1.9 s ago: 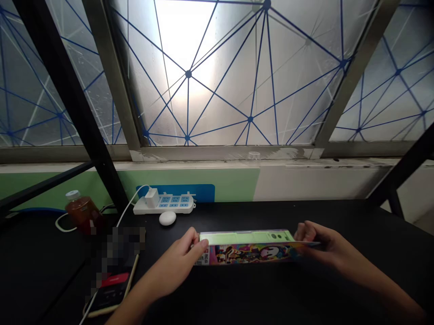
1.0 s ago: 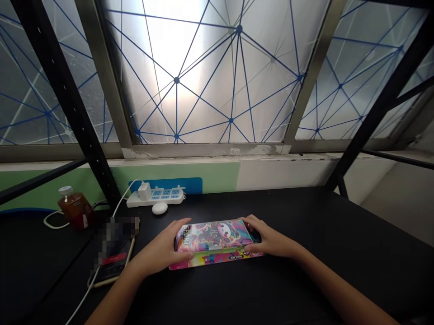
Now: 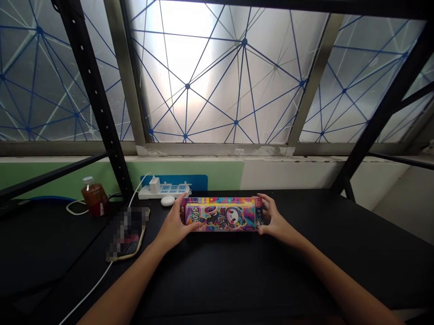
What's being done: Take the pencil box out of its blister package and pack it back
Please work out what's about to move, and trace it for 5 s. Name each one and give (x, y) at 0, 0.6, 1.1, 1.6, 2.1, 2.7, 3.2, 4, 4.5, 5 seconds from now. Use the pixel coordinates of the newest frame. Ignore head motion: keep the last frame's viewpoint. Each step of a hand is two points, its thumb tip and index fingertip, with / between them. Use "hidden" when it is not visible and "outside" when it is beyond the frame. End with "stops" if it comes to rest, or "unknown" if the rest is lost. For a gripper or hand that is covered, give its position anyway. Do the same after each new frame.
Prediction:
colorful cartoon pencil box with green body: (220, 216) (223, 231) (221, 229) (219, 228) (214, 224) (208, 214) (211, 217) (208, 215) (209, 213) (216, 239)
printed cardboard backing card: (225, 200) (228, 221) (226, 225) (257, 224) (282, 229) (265, 258) (221, 251) (225, 245) stops
clear plastic blister tray: (222, 216) (227, 233) (224, 231) (220, 229) (217, 225) (211, 214) stops
left hand: (199, 221)/(185, 192) (198, 224)/(200, 219) (201, 249)/(201, 212) (200, 237)/(201, 215) (207, 227)/(208, 215) (202, 218)/(201, 208) (208, 218)/(208, 209) (198, 222)/(202, 211) (196, 217)/(196, 200) (191, 249)/(203, 240)
right hand: (253, 227)/(256, 194) (260, 236)/(254, 219) (221, 251)/(217, 222) (245, 238)/(239, 221) (250, 241)/(240, 222) (231, 296)/(220, 265) (205, 237)/(208, 244) (218, 221)/(215, 208) (215, 225)/(215, 204) (243, 246)/(228, 233)

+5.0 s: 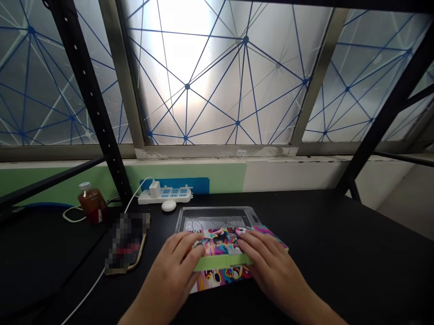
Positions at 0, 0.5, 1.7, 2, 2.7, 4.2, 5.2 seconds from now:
colorful cartoon pencil box with green body: (222, 248) (223, 264) (232, 257) (227, 258) (233, 261) (234, 256) (217, 222)
left hand: (195, 260)/(208, 250) (195, 283)/(194, 243) (202, 258)/(196, 245) (205, 269)/(192, 239) (208, 285)/(191, 236) (203, 274)/(192, 236) (216, 217)/(212, 207)
right hand: (250, 255)/(234, 241) (233, 291)/(230, 252) (258, 246)/(256, 233) (249, 248)/(246, 232) (221, 247)/(227, 247) (270, 268)/(270, 241) (218, 279)/(215, 253)

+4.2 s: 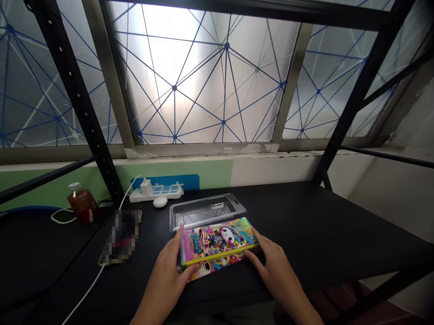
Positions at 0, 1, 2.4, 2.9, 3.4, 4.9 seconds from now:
colorful cartoon pencil box with green body: (219, 242) (205, 214) (194, 219) (193, 221) (204, 220) hidden
printed cardboard backing card: (220, 264) (210, 251) (253, 201) (246, 199) (236, 198) (209, 206)
clear plastic blister tray: (206, 211) (207, 213) (197, 215) (196, 217) (205, 217) hidden
left hand: (191, 258)/(181, 227) (204, 210)/(201, 201) (195, 231)/(201, 213) (201, 229)/(203, 214) (178, 199)/(173, 193) (185, 212)/(174, 204)
right hand: (250, 250)/(251, 228) (205, 261)/(203, 241) (242, 201)/(251, 209) (234, 200)/(241, 208) (234, 205)/(235, 208) (240, 204)/(240, 200)

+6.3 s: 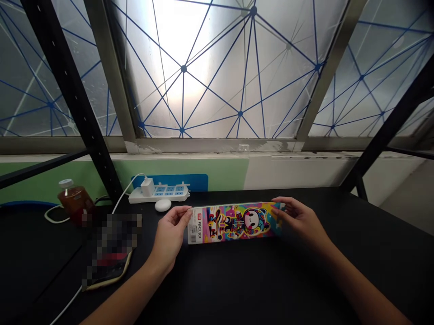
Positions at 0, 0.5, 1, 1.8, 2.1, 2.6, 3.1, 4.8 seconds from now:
colorful cartoon pencil box with green body: hidden (232, 211) (229, 236) (235, 228) (231, 219) (229, 239) hidden (215, 218)
printed cardboard backing card: (235, 223) (236, 225) (234, 259) (242, 222) (236, 210) (236, 226) (236, 226) hidden
clear plastic blister tray: hidden (233, 210) (231, 238) (237, 228) (233, 221) (232, 240) hidden (219, 217)
left hand: (191, 210)/(190, 210) (183, 205)/(190, 213) (204, 263)/(209, 224) (215, 246)/(208, 205) (204, 231)/(202, 210) (205, 245)/(211, 234) (213, 253)/(207, 213) (203, 225)/(201, 214)
right hand: (273, 209)/(272, 204) (275, 219)/(282, 221) (278, 267)/(270, 243) (267, 219)/(269, 205) (264, 225)/(271, 210) (267, 236)/(259, 221) (231, 264)/(221, 226) unknown

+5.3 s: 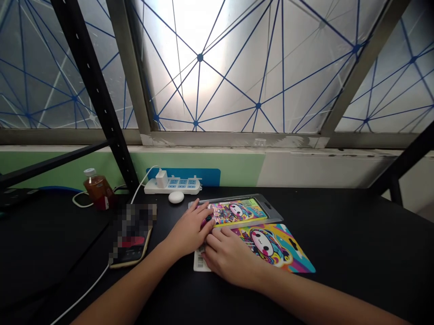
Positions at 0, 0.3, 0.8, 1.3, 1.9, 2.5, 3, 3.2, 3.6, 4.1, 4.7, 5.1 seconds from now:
colorful cartoon pencil box with green body: (231, 214) (232, 214) (234, 217) (234, 217) (232, 215) (241, 258) (241, 277) (241, 275) (250, 271) (251, 271) (248, 268) (244, 269)
printed cardboard backing card: (252, 249) (251, 245) (250, 240) stops
left hand: (213, 221)/(215, 211) (212, 221)/(217, 212) (214, 222)/(216, 211) (214, 222)/(214, 207) (208, 213)/(206, 193) (204, 269)/(219, 259) (203, 297)/(199, 240) (202, 292)/(195, 235) (208, 288)/(191, 235) (207, 265)/(202, 256) (217, 284)/(201, 239) (214, 284)/(195, 234)
right hand: (203, 254)/(207, 253) (203, 257)/(207, 253) (241, 213)/(240, 205) (239, 217)/(242, 207) (242, 222)/(246, 205) (287, 276)/(264, 257) (258, 310)/(249, 271) (259, 292)/(246, 264) (269, 230)/(262, 224) (291, 273)/(285, 246) (266, 249)/(260, 248) (237, 245)/(236, 247)

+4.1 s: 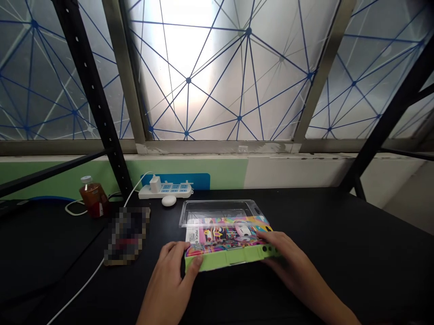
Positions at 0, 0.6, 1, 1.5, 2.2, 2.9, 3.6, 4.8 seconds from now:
colorful cartoon pencil box with green body: (232, 255) (231, 256) (228, 257) (224, 252) (227, 252) (230, 252) (216, 207) (207, 210)
clear plastic blister tray: (222, 213) (222, 213) (222, 213) (222, 213) (222, 213) (222, 213) (222, 213) (209, 209)
left hand: (195, 253)/(192, 249) (205, 273)/(191, 235) (202, 273)/(185, 230) (196, 273)/(190, 235) (186, 254)/(184, 235) (189, 273)/(185, 234) (188, 215)/(189, 200) (207, 229)/(199, 215)
right hand: (265, 255)/(259, 232) (246, 238)/(241, 239) (222, 237)/(222, 239) (250, 260)/(243, 250) (271, 321)/(260, 251) (265, 269)/(260, 236) (239, 214)/(234, 204) (220, 252)/(212, 223)

